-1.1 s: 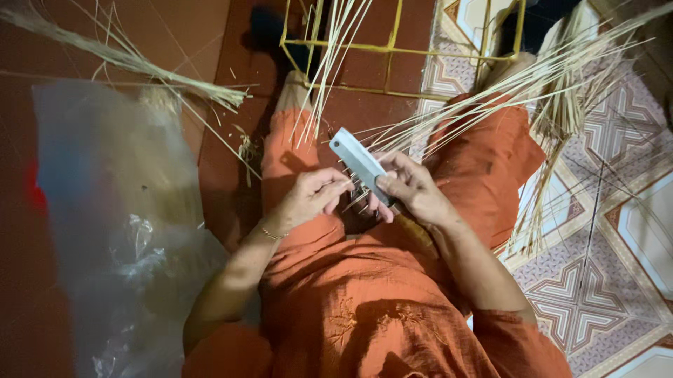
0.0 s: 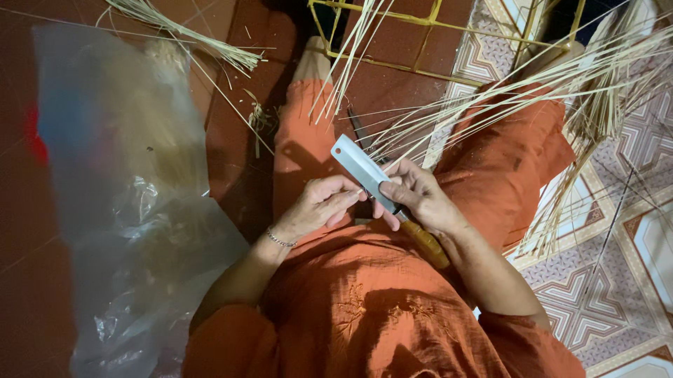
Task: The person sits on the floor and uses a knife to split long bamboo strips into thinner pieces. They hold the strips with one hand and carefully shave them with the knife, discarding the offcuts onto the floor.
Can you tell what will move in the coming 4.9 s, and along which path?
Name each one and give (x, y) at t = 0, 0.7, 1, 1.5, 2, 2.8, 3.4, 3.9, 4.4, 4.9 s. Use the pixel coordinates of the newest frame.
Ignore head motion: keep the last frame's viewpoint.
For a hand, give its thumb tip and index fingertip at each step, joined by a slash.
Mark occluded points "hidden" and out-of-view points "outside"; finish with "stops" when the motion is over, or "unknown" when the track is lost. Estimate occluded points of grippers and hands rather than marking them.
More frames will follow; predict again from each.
cleaver knife with wooden handle: (386, 197) (400, 179) (410, 170) (401, 174) (393, 182) (406, 164) (408, 164) (426, 152) (456, 137) (553, 101)
long thin bamboo strip: (436, 150) (412, 154) (406, 153) (413, 149) (410, 153) (402, 147) (378, 168) (398, 149) (387, 153) (356, 133)
left hand: (354, 195)/(359, 201) (312, 220)/(318, 227) (298, 227)/(304, 232) (339, 209)/(338, 186) (337, 209)/(343, 215) (304, 222)/(312, 222) (329, 203)/(334, 204) (297, 217)/(300, 220) (276, 219)/(281, 223) (263, 211)/(269, 213)
right hand: (385, 185)/(379, 181) (402, 165)/(400, 165) (413, 154)/(410, 153) (403, 162)/(402, 158) (395, 168)/(393, 167) (408, 150)/(411, 150) (411, 150)/(413, 151) (426, 139)/(427, 140) (459, 120)/(459, 121) (568, 73)/(566, 91)

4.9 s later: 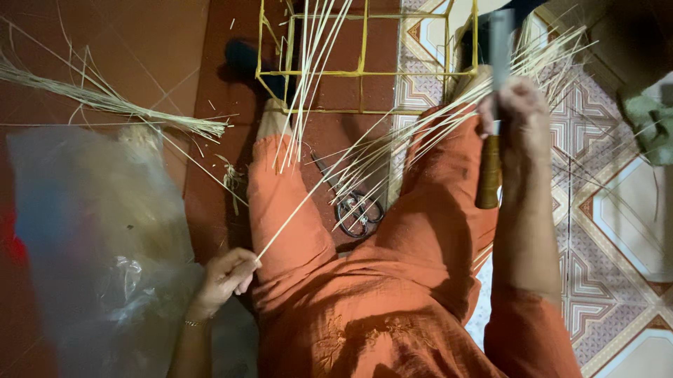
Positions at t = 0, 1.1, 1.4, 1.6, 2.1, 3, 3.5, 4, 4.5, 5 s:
cleaver knife with wooden handle: (495, 108) (410, 159) (364, 216) (373, 202) (379, 184) (373, 205) (384, 190) (391, 180) (370, 196) (386, 182)
long thin bamboo strip: (331, 170) (377, 156) (391, 151) (392, 148) (376, 162) (387, 162) (381, 163) (379, 169) (375, 163) (371, 172)
left hand: (253, 263)/(260, 264) (314, 235)/(319, 230) (337, 217)/(339, 209) (330, 227)/(334, 219) (310, 247)/(315, 238) (323, 238)/(330, 227) (309, 253)/(318, 243) (294, 265)/(303, 257) (312, 252)/(319, 234) (297, 263)/(308, 261)
right hand: (501, 83)/(504, 98) (405, 149)/(400, 133) (355, 205)/(353, 203) (367, 189)/(367, 186) (373, 171)/(374, 171) (369, 191)/(368, 191) (381, 176)/(382, 175) (389, 165)/(391, 162) (366, 184)/(369, 183) (384, 167)/(387, 164)

